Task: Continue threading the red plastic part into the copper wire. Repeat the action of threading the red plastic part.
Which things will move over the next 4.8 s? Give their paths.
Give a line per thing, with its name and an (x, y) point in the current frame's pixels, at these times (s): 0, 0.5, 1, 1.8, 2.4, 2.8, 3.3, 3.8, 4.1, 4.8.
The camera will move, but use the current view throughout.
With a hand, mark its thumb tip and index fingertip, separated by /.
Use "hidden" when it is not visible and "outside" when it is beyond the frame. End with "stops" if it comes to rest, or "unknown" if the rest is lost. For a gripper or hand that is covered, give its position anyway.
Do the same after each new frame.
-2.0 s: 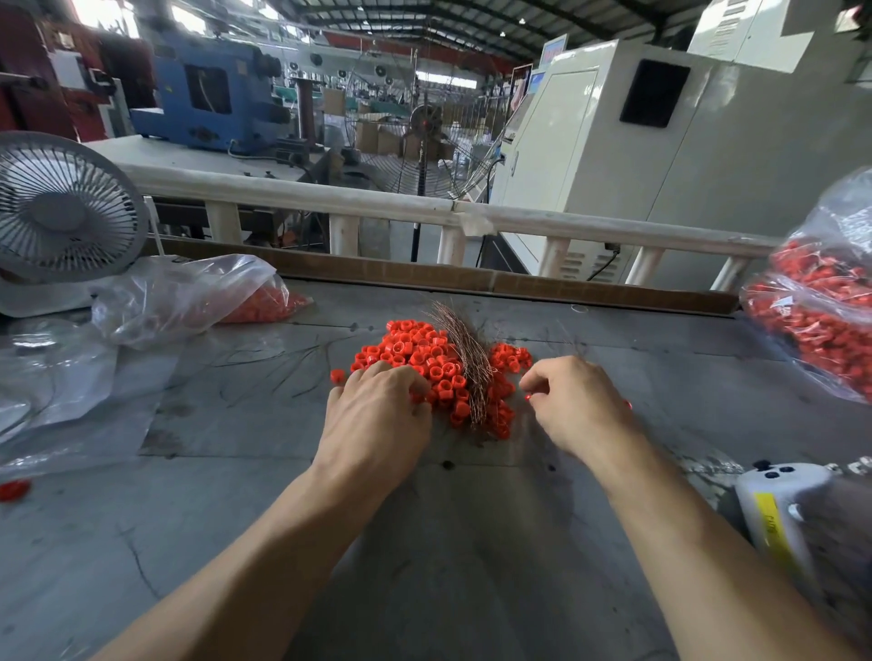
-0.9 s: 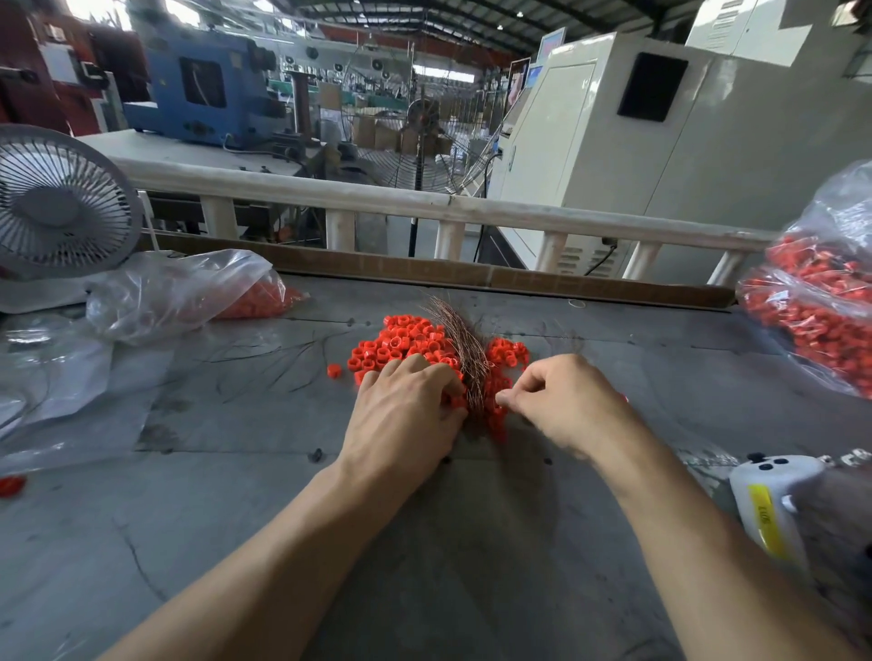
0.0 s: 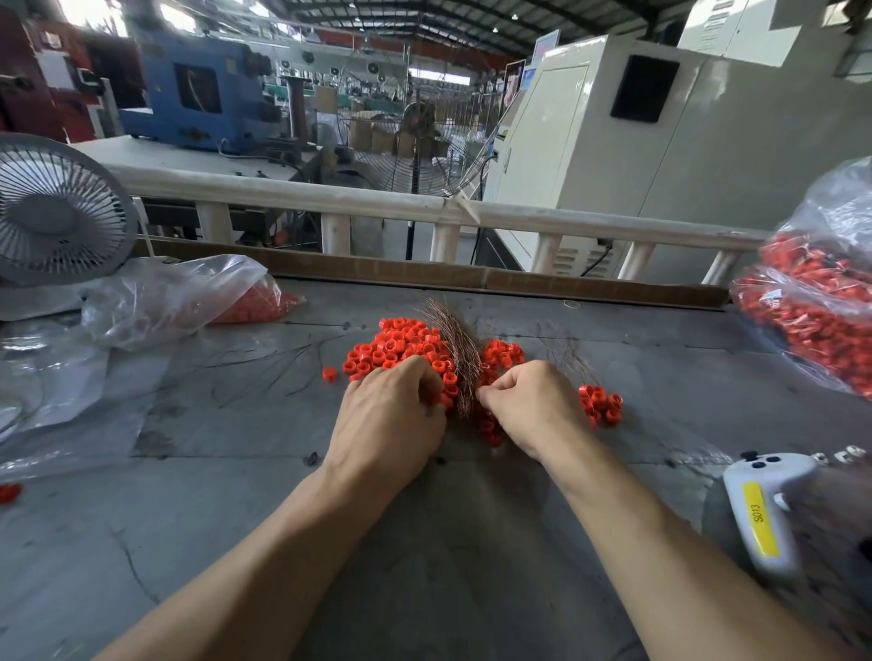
red plastic cap: hidden hidden hidden (436, 375) (437, 368) (443, 356) (441, 354) (438, 365) (442, 361) (438, 346)
thin copper wire: hidden hidden hidden (470, 313) (493, 308) (514, 298) (508, 340) (487, 345) (476, 347) (452, 353)
left hand: (441, 399)/(441, 384) (437, 399)/(444, 382) (444, 394)/(440, 391) (451, 383)/(446, 367) (441, 382)/(449, 356) (449, 373)/(454, 345) (449, 369)/(446, 348) (446, 370)/(450, 365) (441, 369)/(455, 356) (442, 362)/(436, 343)
right hand: (481, 389)/(493, 411) (481, 388)/(499, 409) (486, 391)/(518, 413) (483, 366)/(484, 376) (496, 347)/(479, 335) (505, 328)/(493, 313) (501, 304)/(486, 280) (452, 361)/(441, 359) (456, 359)/(445, 356) (457, 353)/(452, 348)

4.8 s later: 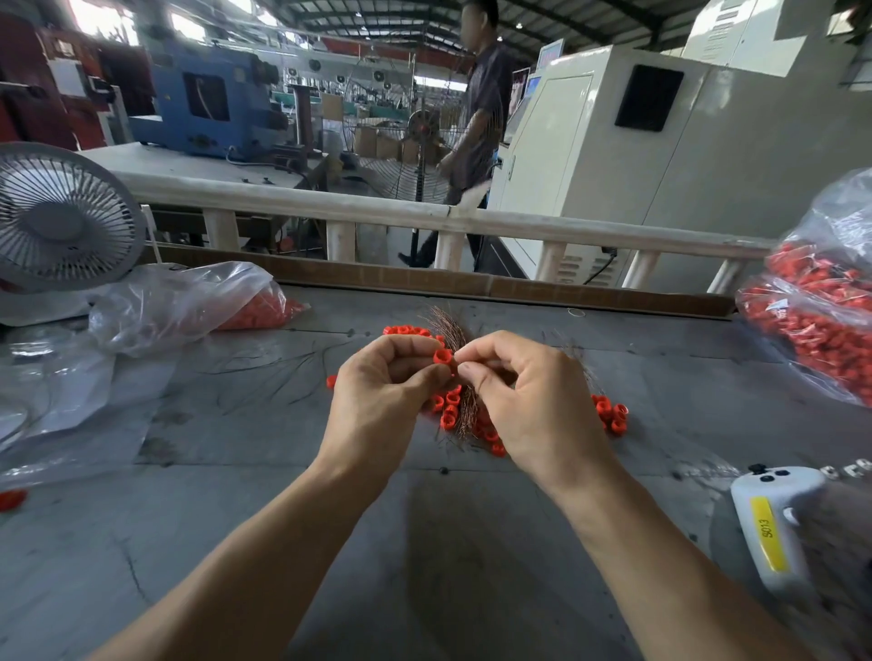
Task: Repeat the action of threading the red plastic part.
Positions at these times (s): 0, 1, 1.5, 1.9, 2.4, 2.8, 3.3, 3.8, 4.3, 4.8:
thin copper wire: (456, 363) (463, 364) (461, 365) (473, 369) (464, 412) (464, 412) (491, 429) hidden hidden hidden
small red plastic plug: hidden hidden hidden hidden (520, 409) (513, 405) (469, 357) (442, 372) (381, 481) (373, 481)
left hand: (446, 372)/(440, 352) (436, 365)/(446, 355) (439, 366)/(452, 353) (440, 362)/(450, 351) (426, 359)/(436, 354) (428, 360)/(436, 354) (434, 361)/(444, 354) (430, 382)/(441, 378) (417, 374)/(422, 372) (419, 371)/(422, 371)
right hand: (462, 363)/(456, 357) (472, 364)/(464, 368) (474, 362)/(458, 364) (469, 370)/(461, 344) (548, 385)/(545, 397) (514, 400)/(516, 404) (474, 364)/(461, 340) (464, 384)/(440, 369) (450, 408)/(453, 412) (373, 472)/(364, 463)

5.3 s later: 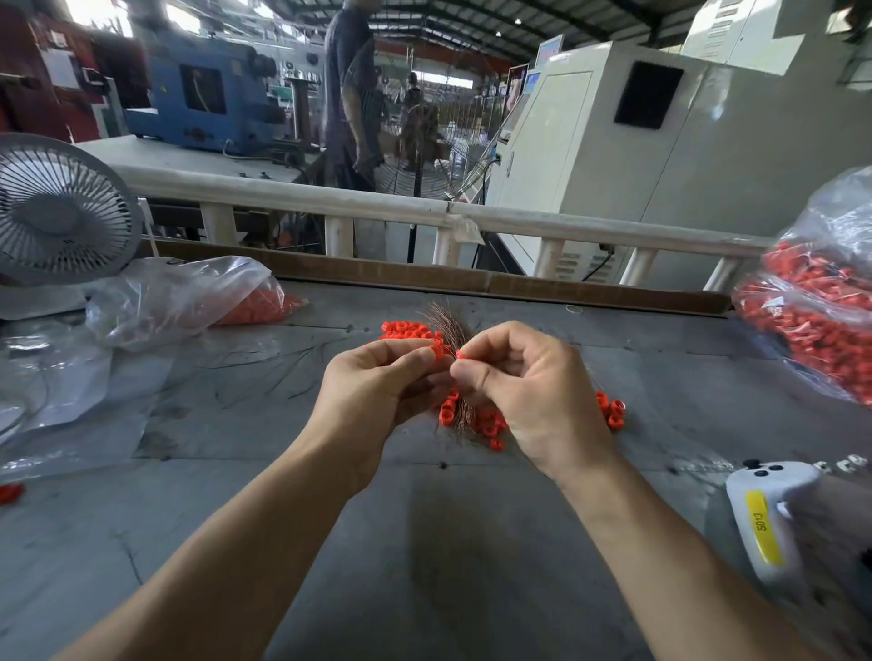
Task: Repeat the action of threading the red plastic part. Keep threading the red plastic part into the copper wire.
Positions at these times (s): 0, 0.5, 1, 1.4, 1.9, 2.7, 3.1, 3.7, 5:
red plastic cap: (437, 350) (452, 350) (454, 348) (451, 345) (451, 352) (458, 356) (451, 355) (448, 367) hidden
thin copper wire: hidden (447, 392) (443, 393) (438, 393) (440, 404) (434, 416) (437, 385) (358, 320) hidden
left hand: (430, 357)/(435, 355) (445, 358)/(452, 347) (448, 357)/(455, 345) (444, 351)/(452, 344) (441, 354)/(454, 354) (443, 358)/(461, 361) (436, 358)/(448, 357) (421, 346)/(430, 359) (434, 379)/(451, 387)
right hand: (452, 370)/(463, 364) (460, 353)/(458, 347) (459, 355)/(457, 347) (462, 350)/(457, 345) (453, 364)/(450, 346) (459, 359)/(460, 357) (450, 364)/(451, 352) (450, 376)/(438, 356) (559, 441)/(525, 397)

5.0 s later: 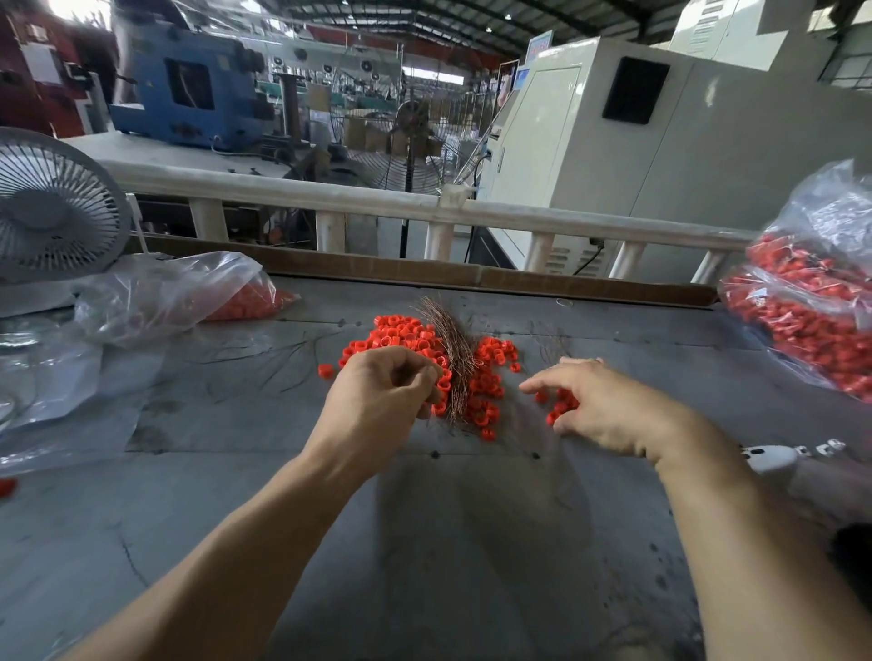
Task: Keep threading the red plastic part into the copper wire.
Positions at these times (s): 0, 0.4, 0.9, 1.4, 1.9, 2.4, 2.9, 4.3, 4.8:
thin copper wire: hidden hidden hidden hidden (463, 388) (477, 356) (484, 368) (500, 356) (492, 416)
left hand: (426, 370)/(443, 378) (422, 371)/(437, 384) (445, 391)/(443, 409) (460, 409)/(472, 407) (450, 375)/(454, 369) (442, 388)/(436, 397) (310, 350)/(308, 367) (470, 423)/(455, 440) (380, 369)/(370, 360)
right hand: (549, 430)/(516, 388) (550, 411)/(534, 392) (478, 422)/(498, 432) (475, 402)/(493, 426) (457, 407)/(466, 422) (481, 355)/(488, 368) (487, 366)/(493, 381) (504, 330)/(489, 333) (500, 342)/(487, 338)

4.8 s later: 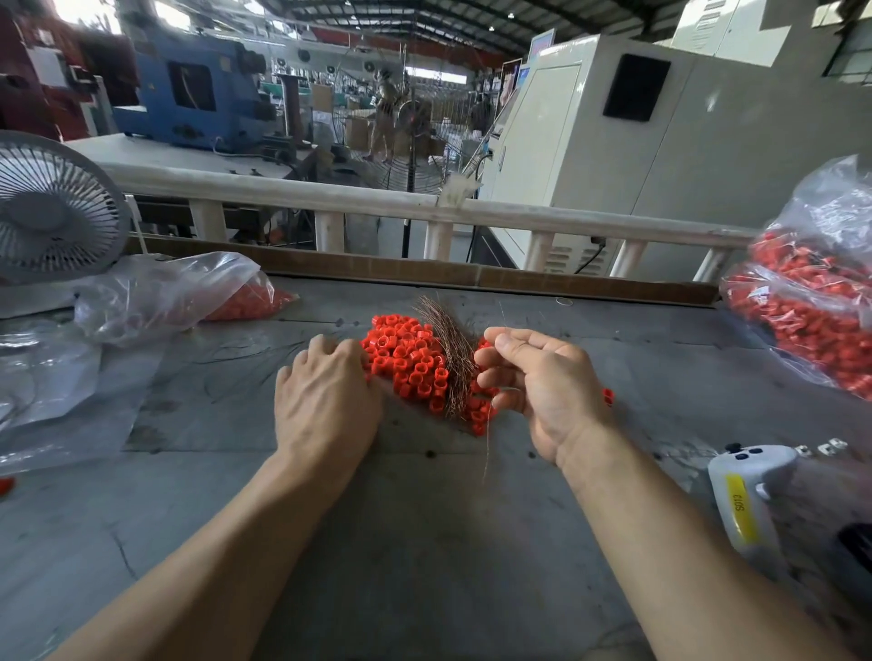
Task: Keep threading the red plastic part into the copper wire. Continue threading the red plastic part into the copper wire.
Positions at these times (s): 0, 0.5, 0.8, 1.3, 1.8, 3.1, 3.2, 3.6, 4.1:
thin copper wire: (488, 416) (487, 410) (431, 389) (438, 349) (446, 338) (445, 347) stops
red plastic cap: hidden hidden (421, 354) (427, 345) (436, 338) (429, 338) (430, 338) (429, 335) (436, 338)
left hand: (376, 369)/(366, 359) (402, 369)/(409, 366) (427, 357)/(420, 347) (435, 355)/(431, 336) (434, 354)/(444, 330) (429, 355)/(441, 329) (428, 355)/(443, 330) (426, 349)/(441, 324) (430, 355)/(437, 331)
right hand: (496, 341)/(483, 337) (480, 349)/(462, 352) (447, 354)/(434, 360) (450, 342)/(441, 349) (459, 329)/(448, 340) (452, 338)/(451, 353) stops

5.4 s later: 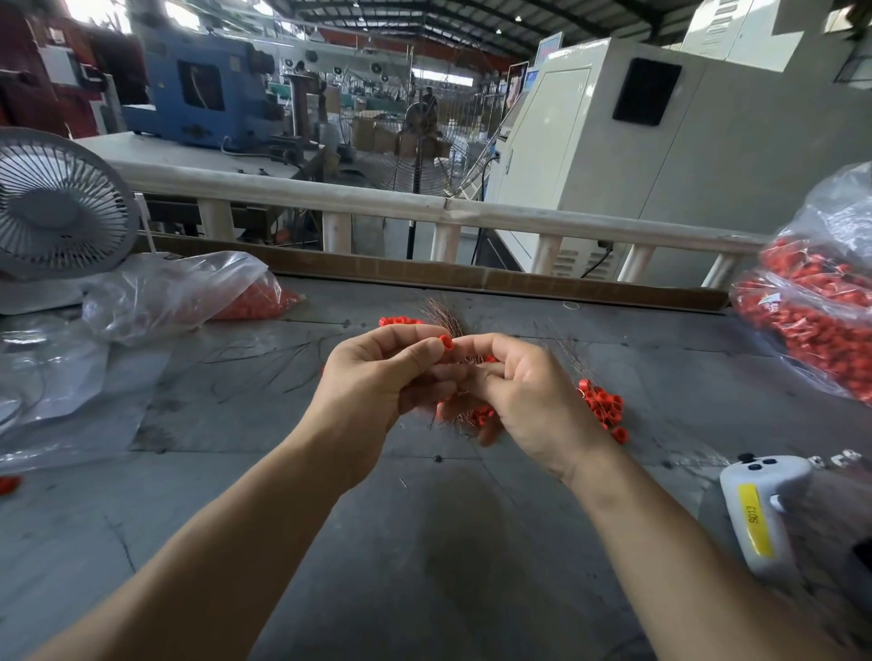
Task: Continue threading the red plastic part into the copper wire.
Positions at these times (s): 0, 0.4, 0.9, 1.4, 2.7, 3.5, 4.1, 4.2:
thin copper wire: (471, 364) (459, 417) (459, 410) (459, 412) hidden hidden hidden hidden
small red plastic plug: hidden hidden (487, 402) (485, 344) (450, 344) (453, 343) (453, 352) (455, 355)
right hand: (457, 366)/(445, 352) (533, 391)/(524, 388) (485, 401)/(491, 405) (482, 356)/(485, 345) (457, 356)/(453, 346) (465, 350)/(460, 347) (445, 360)/(452, 352) (450, 361)/(454, 355)

